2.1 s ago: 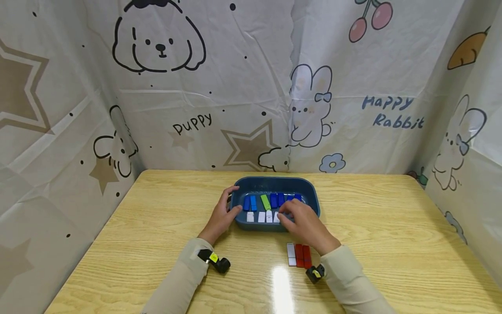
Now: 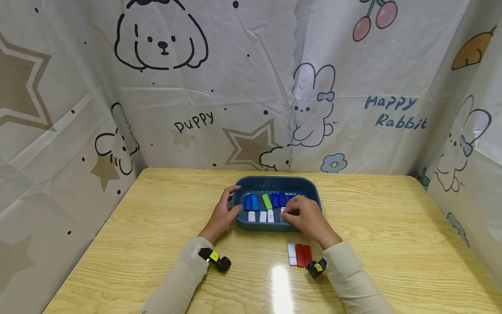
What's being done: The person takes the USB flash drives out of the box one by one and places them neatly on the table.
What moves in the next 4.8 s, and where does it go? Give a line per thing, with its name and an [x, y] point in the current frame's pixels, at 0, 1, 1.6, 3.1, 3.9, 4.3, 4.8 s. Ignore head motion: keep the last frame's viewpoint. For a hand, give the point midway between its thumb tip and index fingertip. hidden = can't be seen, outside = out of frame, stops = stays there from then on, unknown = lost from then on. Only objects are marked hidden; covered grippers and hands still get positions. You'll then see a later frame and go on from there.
white USB flash drive: [283, 214] [286, 210] [287, 212] [284, 246] [285, 250] stops
right hand: [276, 215] [280, 202] [280, 204] [275, 236] [275, 239] stops

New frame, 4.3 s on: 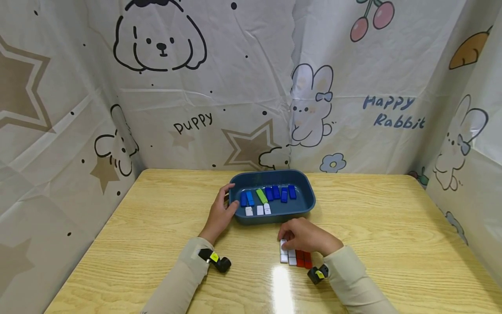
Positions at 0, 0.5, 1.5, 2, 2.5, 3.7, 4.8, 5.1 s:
dark blue plastic box: [271, 197] [271, 197] [277, 203] [279, 205] stops
rounded white USB flash drive: [267, 208] [267, 208] [267, 208] [267, 208] [271, 218] hidden [273, 221] [276, 222]
right hand: [274, 241] [274, 241] [270, 212] [263, 217] [263, 220] [267, 224] [265, 224] [269, 223]

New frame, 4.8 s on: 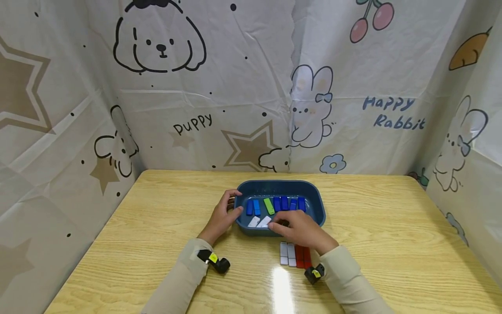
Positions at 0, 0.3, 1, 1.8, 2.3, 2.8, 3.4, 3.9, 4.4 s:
dark blue plastic box: [279, 207] [280, 207] [277, 204] [273, 199] stops
rounded white USB flash drive: [272, 222] [274, 223] [281, 212] [276, 239] [275, 244] [275, 248] stops
right hand: [264, 226] [269, 224] [271, 206] [267, 231] [266, 236] [266, 240] [266, 242] stops

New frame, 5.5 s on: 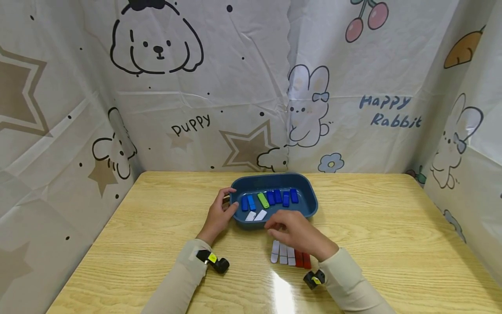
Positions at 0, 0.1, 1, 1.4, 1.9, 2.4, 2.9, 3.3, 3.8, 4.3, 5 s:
white USB flash drive: [260, 215] [260, 215] [262, 223] [264, 221] hidden hidden hidden [267, 220] [272, 214] [265, 239] [265, 246]
right hand: [261, 228] [262, 224] [251, 223] [250, 223] [252, 228] [254, 228] [257, 228] [262, 219] [264, 207] [257, 230] [255, 237]

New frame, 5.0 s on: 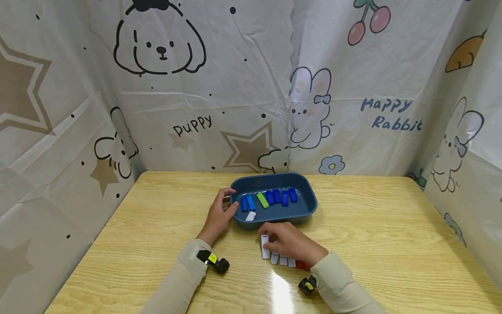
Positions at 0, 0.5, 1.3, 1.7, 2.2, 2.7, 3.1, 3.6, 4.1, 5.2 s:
white USB flash drive: [265, 247] [266, 250] [268, 255] stops
right hand: [255, 238] [256, 242] [258, 247] [259, 247] [257, 241] [255, 225] [250, 222] [242, 225] [242, 228] [251, 233]

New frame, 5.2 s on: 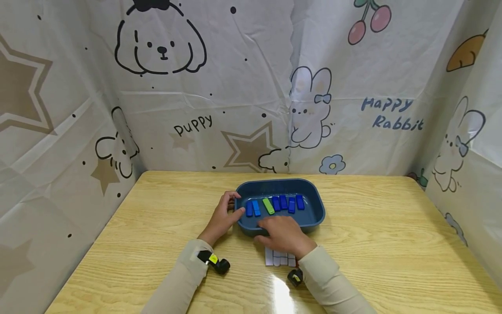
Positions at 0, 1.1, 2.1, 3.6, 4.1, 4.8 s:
white USB flash drive: hidden [262, 221] [266, 230] [258, 250] stops
right hand: [251, 232] [256, 219] [257, 224] [248, 243] [250, 246] [250, 247]

